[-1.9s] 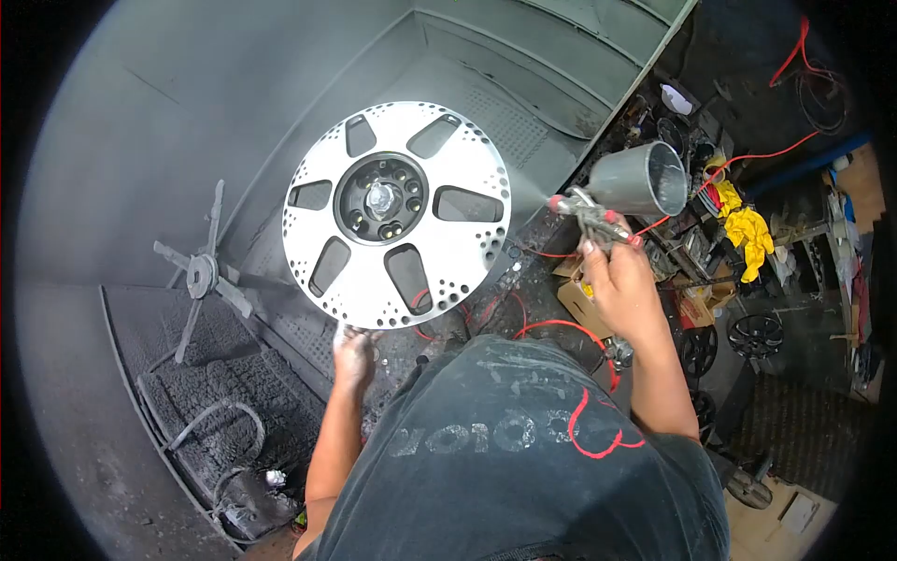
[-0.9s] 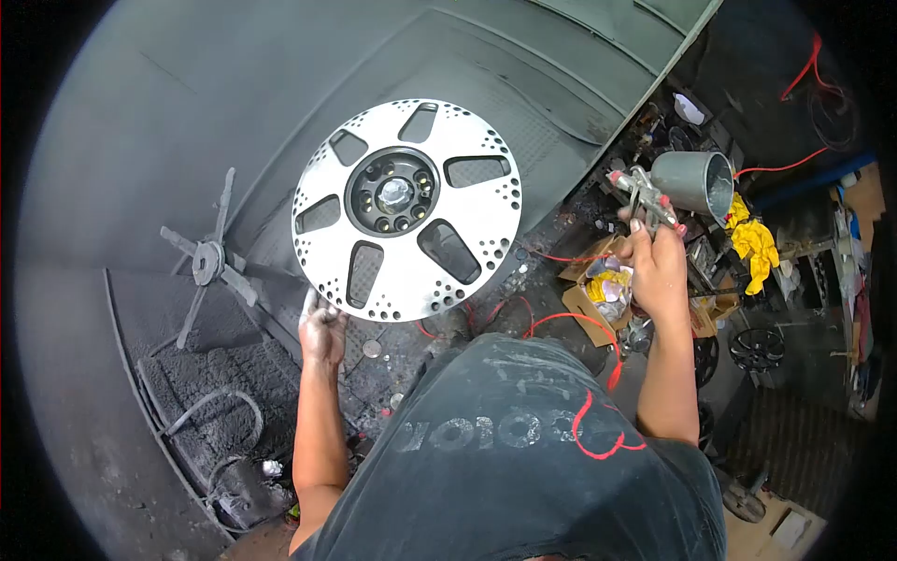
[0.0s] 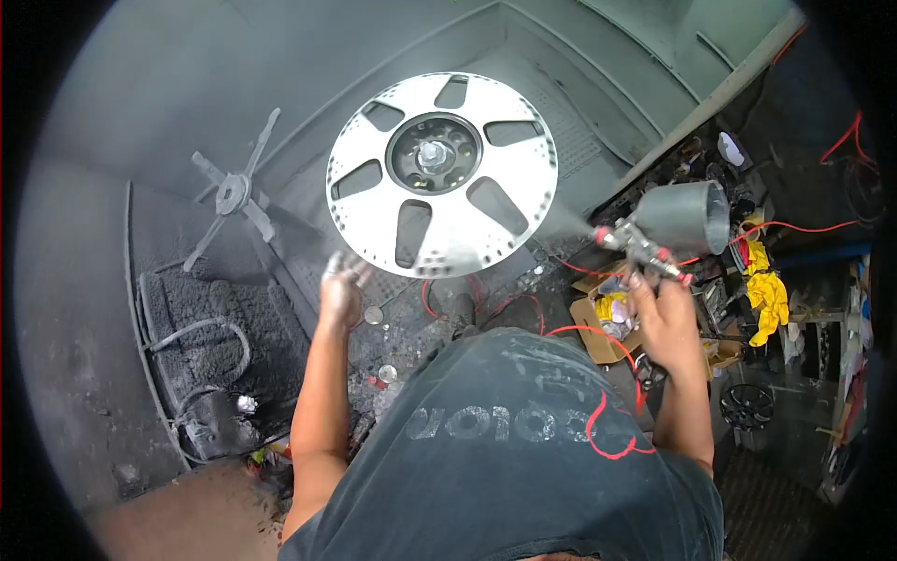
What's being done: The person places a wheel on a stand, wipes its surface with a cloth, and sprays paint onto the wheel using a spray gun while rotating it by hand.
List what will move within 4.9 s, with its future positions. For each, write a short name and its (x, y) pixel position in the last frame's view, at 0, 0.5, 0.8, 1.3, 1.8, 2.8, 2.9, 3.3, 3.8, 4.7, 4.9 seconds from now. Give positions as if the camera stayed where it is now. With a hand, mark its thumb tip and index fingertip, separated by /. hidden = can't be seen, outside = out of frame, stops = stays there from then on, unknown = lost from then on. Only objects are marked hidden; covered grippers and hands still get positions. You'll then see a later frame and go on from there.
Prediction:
silver six-spoke alloy wheel: (439, 168) (443, 169) (467, 175) (448, 171) (432, 170) (435, 166) (438, 167) (436, 166) (436, 167) (424, 166) (428, 170)
paint spray gun with metal cup: (659, 236) (694, 258) (685, 271) (613, 291) (583, 166) (653, 111) (661, 133) (617, 204) (592, 114) (533, 129) (514, 117)
left hand: (356, 274)/(346, 248) (388, 291)/(378, 269) (537, 356)/(555, 343) (523, 355)/(539, 352) (454, 317)/(471, 309) (374, 272)/(367, 231) (412, 294)/(399, 252) (488, 336)/(507, 321) (388, 273)/(381, 253) (412, 292)/(409, 257) (457, 319)/(469, 287)
right hand: (636, 279)/(631, 291) (671, 286)/(662, 296) (662, 300)/(654, 313) (601, 338)/(594, 328) (554, 225)/(557, 221) (635, 148)/(644, 157) (643, 175)/(652, 190) (613, 254)/(613, 255) (582, 177)/(578, 173) (537, 184)/(533, 165) (514, 179)/(524, 172)

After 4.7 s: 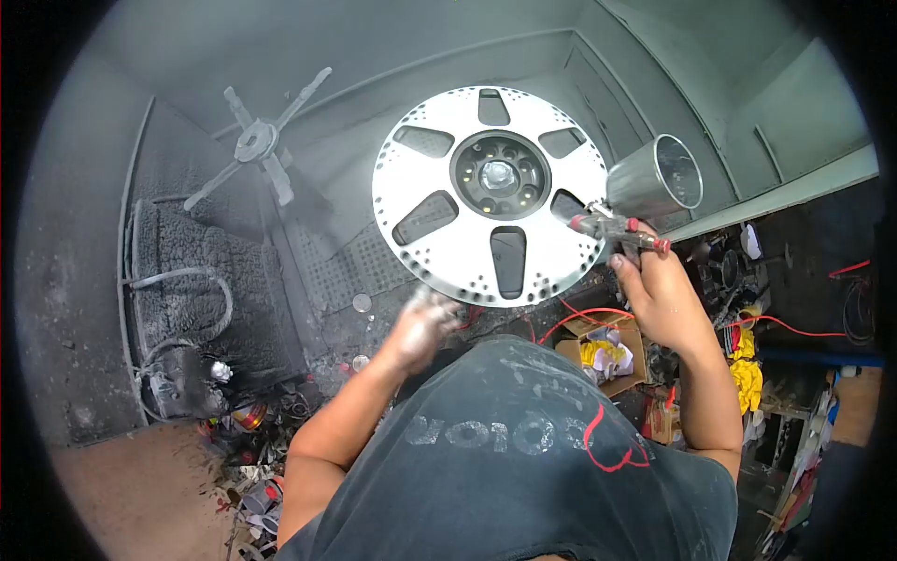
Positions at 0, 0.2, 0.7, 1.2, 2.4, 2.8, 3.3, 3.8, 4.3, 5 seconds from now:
paint spray gun with metal cup: (635, 206) (623, 189) (627, 210) (650, 189) (678, 210) (699, 211) (697, 221) (685, 198) (686, 212) (692, 214)
left hand: (449, 315)/(448, 275) (481, 350)/(495, 319) (461, 321)/(457, 279) (472, 324)/(482, 304) (503, 334)/(516, 309) (474, 331)/(488, 310) (475, 330)/(487, 311) (454, 319)/(465, 299) (436, 304)/(439, 282) (423, 298)/(429, 275)
right hand: (623, 261)/(621, 239) (606, 250)/(613, 244) (613, 270)/(611, 249) (632, 240)/(636, 224) (647, 249)/(646, 263) (669, 239)/(670, 254) (669, 251)/(666, 266) (655, 227)/(658, 234) (658, 240)/(657, 249) (662, 234)/(660, 241)

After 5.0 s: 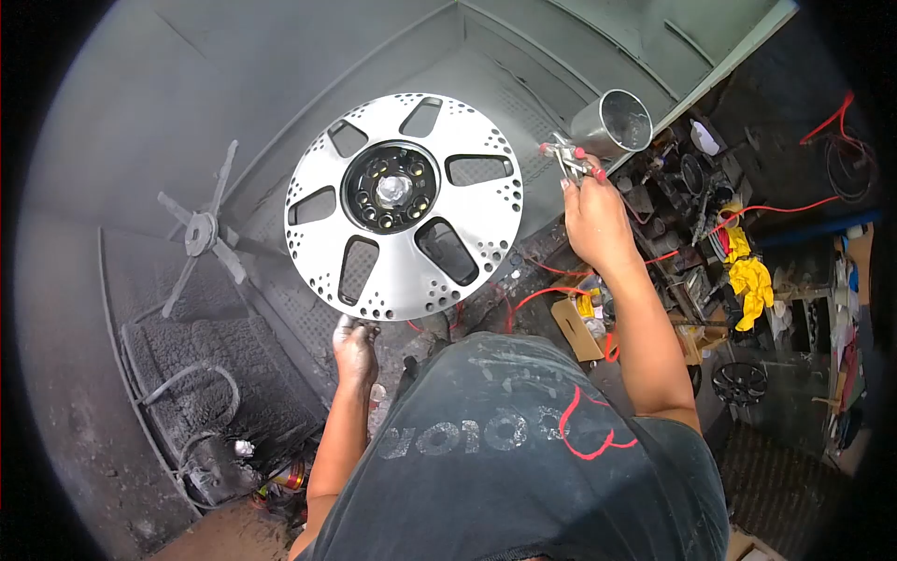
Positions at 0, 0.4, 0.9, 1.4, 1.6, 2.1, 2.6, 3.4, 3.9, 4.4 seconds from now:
paint spray gun with metal cup: (594, 143) (564, 157) (593, 148) (559, 157) (559, 144) (597, 153) (573, 155) (582, 216) (477, 236) (489, 256)
left hand: (371, 327)/(367, 305) (420, 337)/(424, 318) (373, 331)/(373, 310) (411, 333)/(411, 312) (416, 334)/(413, 307) (349, 313)/(344, 294) (416, 336)/(411, 307) (394, 337)/(389, 313) (416, 337)/(406, 314) (456, 333)/(455, 304)
right hand: (565, 180)/(571, 187) (540, 209)/(552, 225) (564, 186)/(572, 193) (539, 209)/(550, 223) (535, 190)/(546, 207) (571, 195)/(580, 206) (546, 199)/(559, 213) (562, 270)/(545, 269) (475, 293)/(473, 281) (484, 316)/(481, 299)

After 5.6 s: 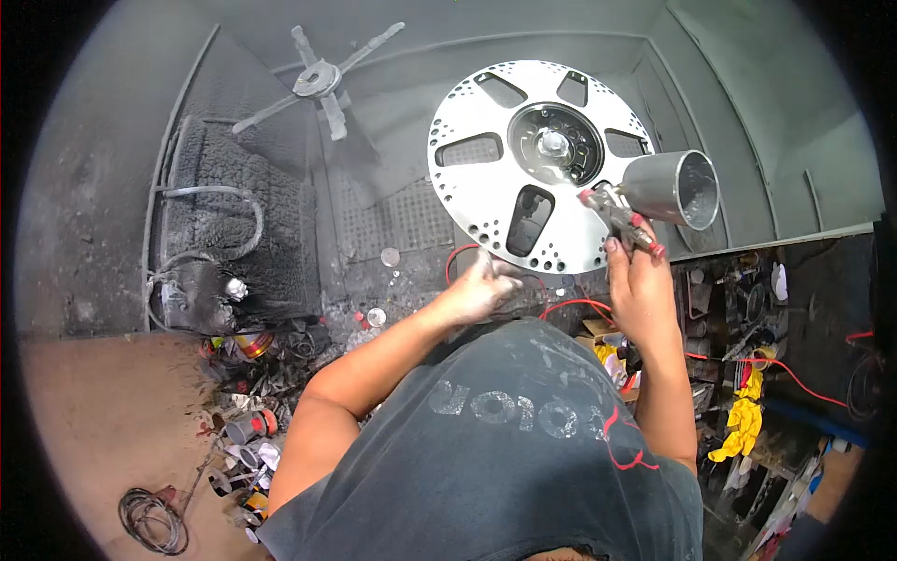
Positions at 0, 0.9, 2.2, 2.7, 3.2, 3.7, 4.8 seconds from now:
paint spray gun with metal cup: (646, 206) (604, 230) (604, 210) (661, 95) (607, 36) (736, 179) (705, 273)
left hand: (511, 281)/(510, 243) (524, 308)/(533, 264) (496, 272)/(501, 244) (458, 251)/(464, 225) (423, 171)/(435, 147) (469, 262)/(475, 225) (430, 214)/(431, 190)
right hand: (616, 244)/(615, 223) (581, 280)/(578, 269) (584, 264)/(581, 250) (630, 135)/(627, 139) (586, 70)/(601, 83) (713, 203)/(716, 217) (681, 300)/(679, 311)

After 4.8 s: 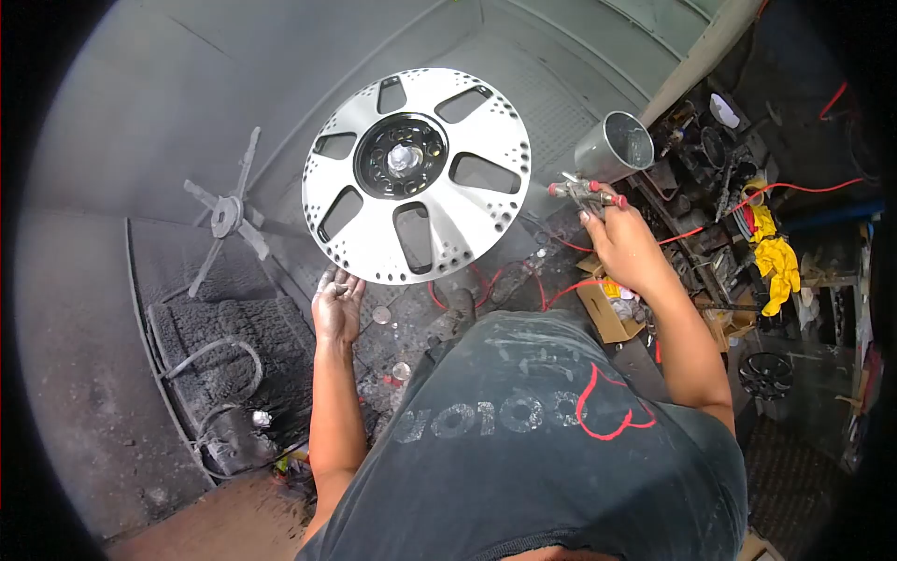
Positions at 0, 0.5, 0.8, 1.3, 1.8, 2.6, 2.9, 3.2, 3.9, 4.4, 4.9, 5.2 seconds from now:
paint spray gun with metal cup: (600, 171) (621, 152) (611, 179) (593, 221) (649, 171) (636, 169) (626, 179) (584, 239) (585, 215) (611, 189) (614, 205) (639, 191)
left hand: (340, 285)/(336, 262) (425, 319)/(427, 286) (358, 296)/(352, 275) (450, 326)/(452, 293) (394, 301)/(392, 276) (452, 338)/(465, 298) (454, 342)/(472, 323) (456, 339)/(470, 328) (405, 307)/(399, 277) (455, 329)/(475, 318) (389, 302)/(387, 277) (381, 300)/(377, 269)
right hand: (590, 215)/(600, 224) (599, 187)/(611, 208) (592, 217)/(605, 239) (578, 260)/(583, 272) (623, 216)/(621, 222) (614, 210)/(605, 190) (607, 223)/(600, 202) (572, 291)/(565, 285) (571, 267)/(567, 254) (591, 235)/(587, 221) (593, 251)/(588, 240) (615, 230)/(614, 223)

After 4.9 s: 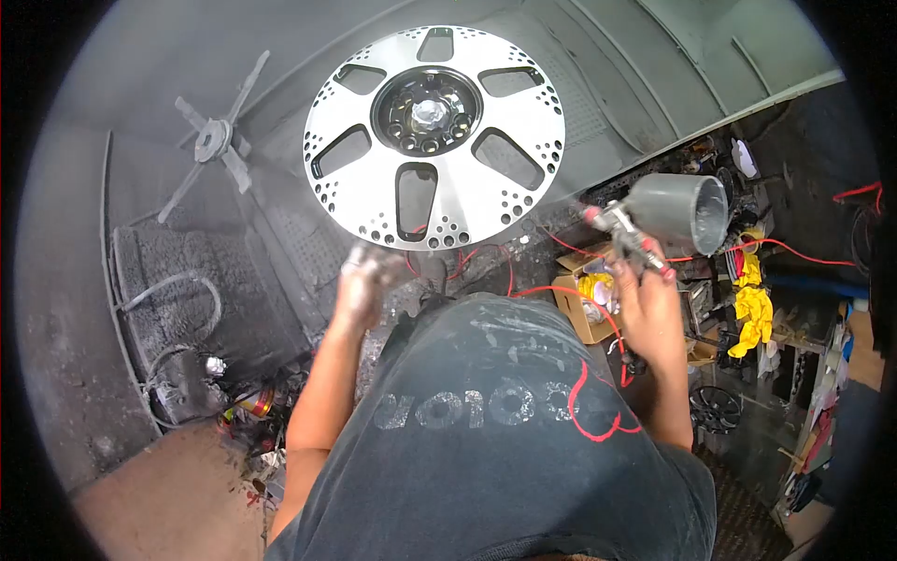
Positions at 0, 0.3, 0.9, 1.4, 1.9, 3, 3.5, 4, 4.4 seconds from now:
paint spray gun with metal cup: (653, 226) (676, 219) (688, 182) (598, 235) (649, 222) (614, 236) (665, 195) (610, 192) (659, 155)
left hand: (381, 265)/(382, 237) (375, 263)/(375, 227) (441, 310)/(459, 282) (430, 308)/(439, 280) (403, 279)/(403, 242) (442, 297)/(444, 260) (376, 262)/(372, 223) (407, 277)/(413, 245) (434, 297)/(448, 260)
right hand: (622, 265)/(617, 252) (645, 249)/(643, 242) (652, 216)/(648, 208) (573, 288)/(567, 266) (620, 257)/(619, 238) (589, 280)/(586, 266) (633, 228)/(632, 213) (583, 243)/(579, 230) (628, 197)/(632, 186)

